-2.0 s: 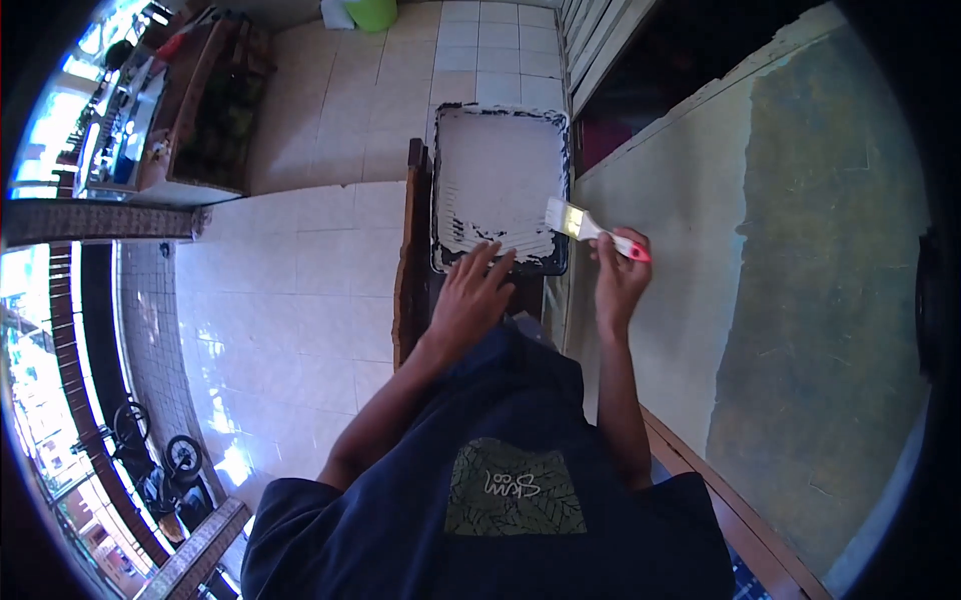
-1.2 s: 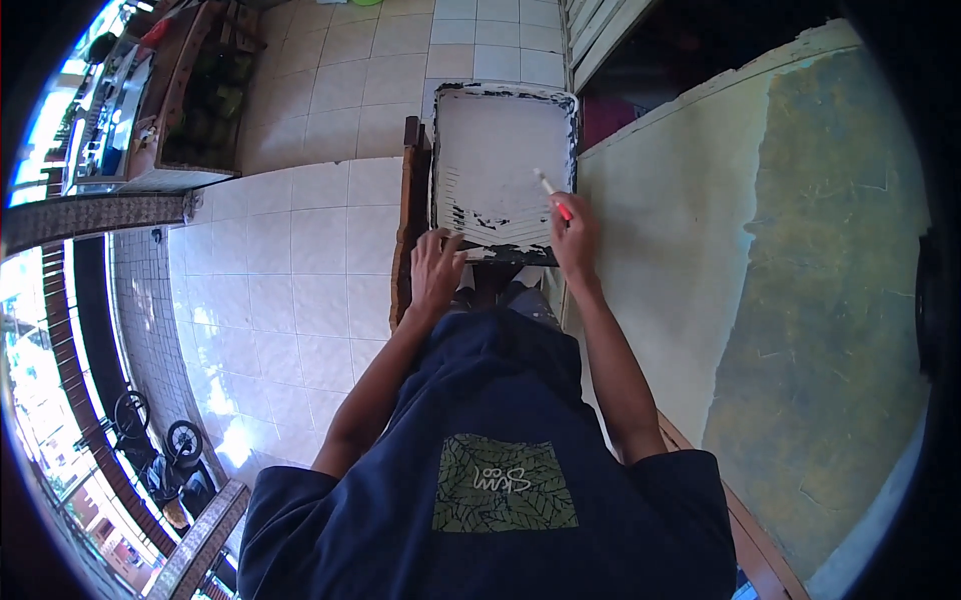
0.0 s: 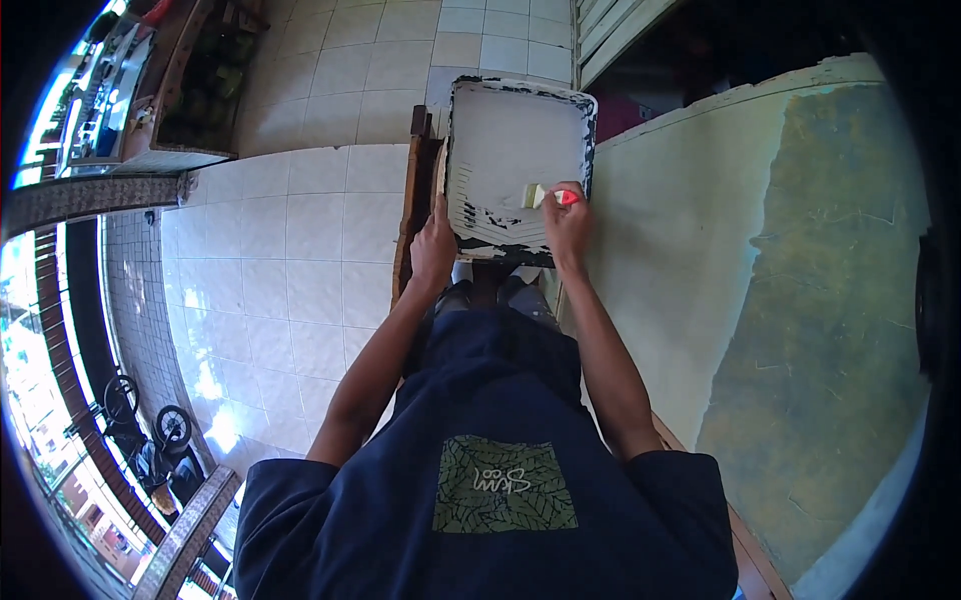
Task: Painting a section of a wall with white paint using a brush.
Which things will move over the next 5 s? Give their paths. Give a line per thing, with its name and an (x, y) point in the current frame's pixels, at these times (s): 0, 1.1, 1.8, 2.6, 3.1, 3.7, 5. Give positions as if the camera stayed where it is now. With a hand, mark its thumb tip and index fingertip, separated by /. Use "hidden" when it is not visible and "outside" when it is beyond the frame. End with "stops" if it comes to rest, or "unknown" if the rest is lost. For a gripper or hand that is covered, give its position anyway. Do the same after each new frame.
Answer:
paintbrush with red-tipped handle: (547, 196) (572, 189) (575, 187) (580, 195) (571, 202) (518, 187) (503, 200)
right hand: (547, 191)/(551, 191) (564, 210)/(562, 195) (566, 202)/(563, 188) (572, 205)/(574, 196) (556, 215)/(557, 201) (519, 187)/(521, 184) (506, 215)/(499, 205)

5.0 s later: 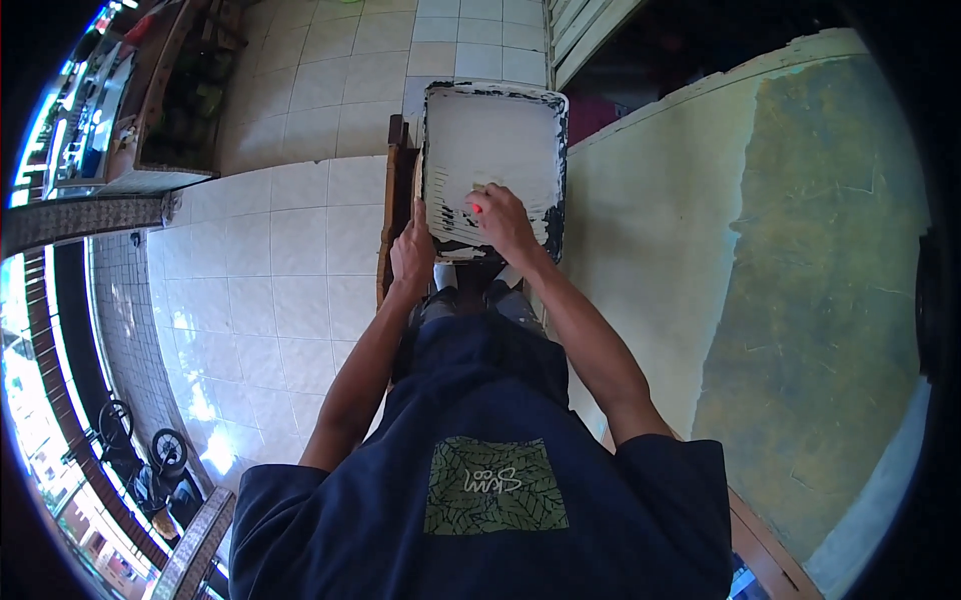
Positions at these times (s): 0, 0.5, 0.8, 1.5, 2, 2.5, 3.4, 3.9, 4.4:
paintbrush with red-tipped handle: (478, 196) (542, 191) (534, 189) (496, 204) (541, 200) (528, 217) (572, 255) (606, 246) (725, 306)
left hand: (420, 231)/(414, 198) (420, 230)/(414, 196) (419, 231)/(415, 198) (422, 233)/(412, 196) (422, 233)/(417, 201) (429, 235)/(421, 201) (465, 267)/(457, 237) (461, 264)/(453, 230) (614, 235)/(632, 219)
right hand: (481, 211)/(473, 202) (545, 188)/(546, 184) (536, 188)/(538, 182) (503, 213)/(495, 204) (541, 204)/(541, 198) (533, 231)/(527, 221) (571, 268)/(567, 258) (609, 250)/(611, 248) (732, 336)/(739, 333)

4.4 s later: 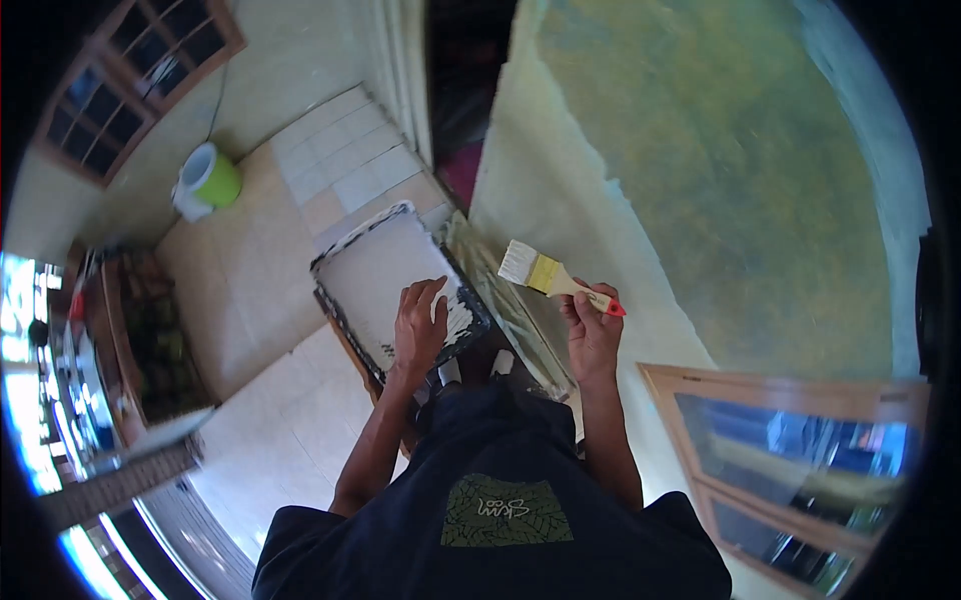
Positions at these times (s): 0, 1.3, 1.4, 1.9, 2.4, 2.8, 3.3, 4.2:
paintbrush with red-tipped handle: (559, 279) (893, 392) (889, 420) (894, 326) (888, 416) (898, 298) (901, 354) (899, 316)
left hand: (440, 301)/(443, 280) (857, 250)/(870, 212) (858, 249)/(870, 212) (858, 252)/(869, 214) (855, 245)/(866, 206) unknown
right hand: (583, 296)/(594, 286) (890, 407)/(891, 413) (888, 422)/(887, 431) (884, 323)/(891, 331) (883, 414)/(886, 420) (885, 289)/(894, 293) (894, 359)/(900, 363) (890, 323)/(897, 326)

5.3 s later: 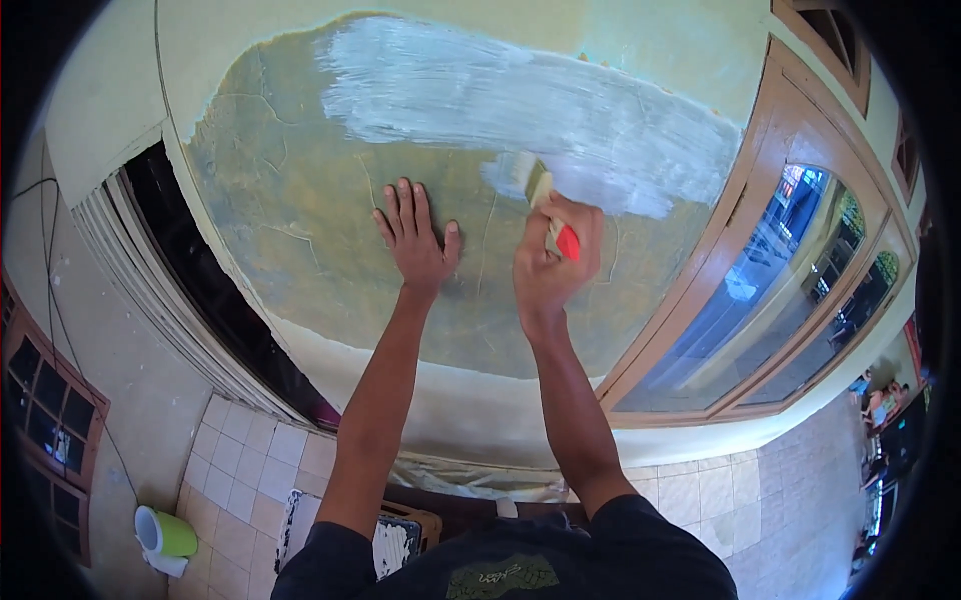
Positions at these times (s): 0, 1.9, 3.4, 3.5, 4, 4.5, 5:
paintbrush with red-tipped handle: (547, 202) (746, 269) (734, 269) (754, 282) (735, 274) (747, 268) (758, 277)
right hand: (536, 211)/(540, 204) (744, 276)/(751, 277) (719, 276)/(728, 277) (732, 282)/(741, 285) (722, 283)/(729, 286) (735, 278)/(740, 281) (739, 278)/(749, 280)

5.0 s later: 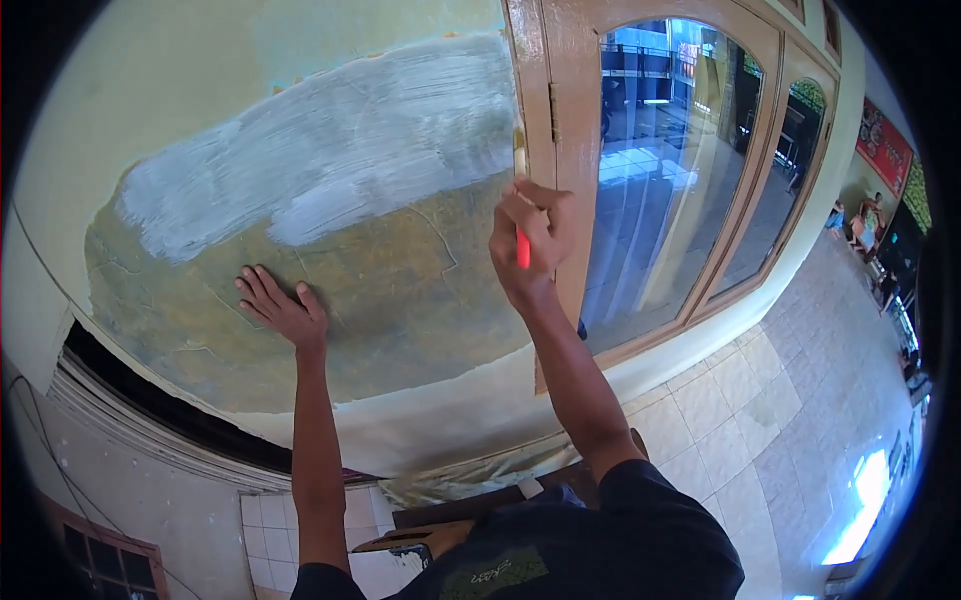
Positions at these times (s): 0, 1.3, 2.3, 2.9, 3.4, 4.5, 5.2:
paintbrush with red-tipped handle: (521, 186) (456, 177) (491, 121) (487, 144) (450, 174) (369, 207) (370, 143)
right hand: (498, 202)/(497, 201) (448, 196)/(444, 192) (470, 149)/(466, 140) (471, 161)/(468, 159) (463, 187)/(461, 189) (344, 214)/(342, 216) (370, 151)/(357, 146)

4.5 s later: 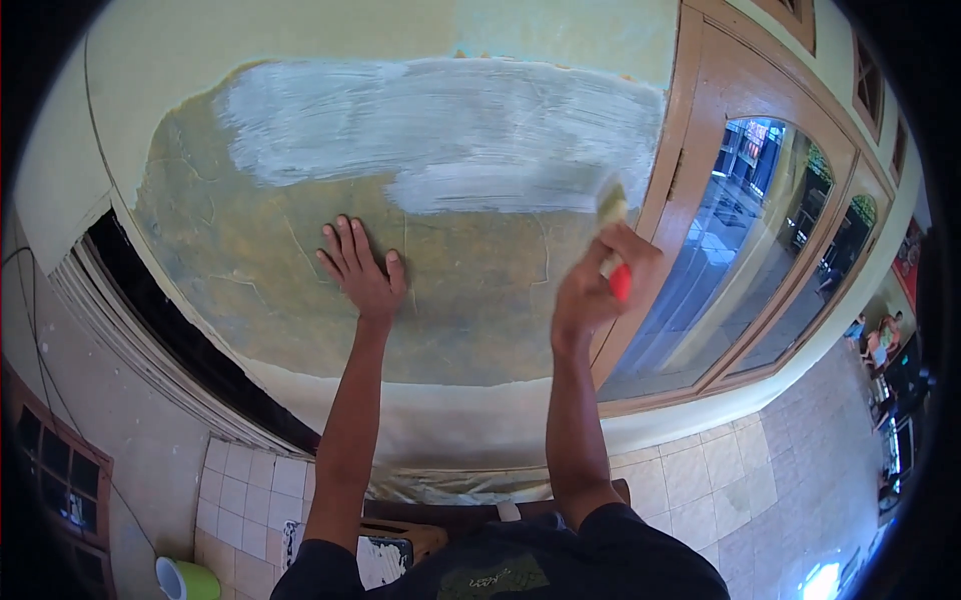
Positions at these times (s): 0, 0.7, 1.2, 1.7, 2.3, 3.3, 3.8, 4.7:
paintbrush with red-tipped handle: (613, 231) (644, 184) (495, 130) (436, 118) (521, 157) (376, 264) (499, 254) (611, 266)
right hand: (580, 225)/(587, 228) (635, 188)/(638, 182) (496, 154)/(497, 143) (436, 148)/(426, 129) (493, 178)/(491, 168) (381, 287)/(377, 286) (480, 274)/(477, 274) (597, 282)/(596, 278)

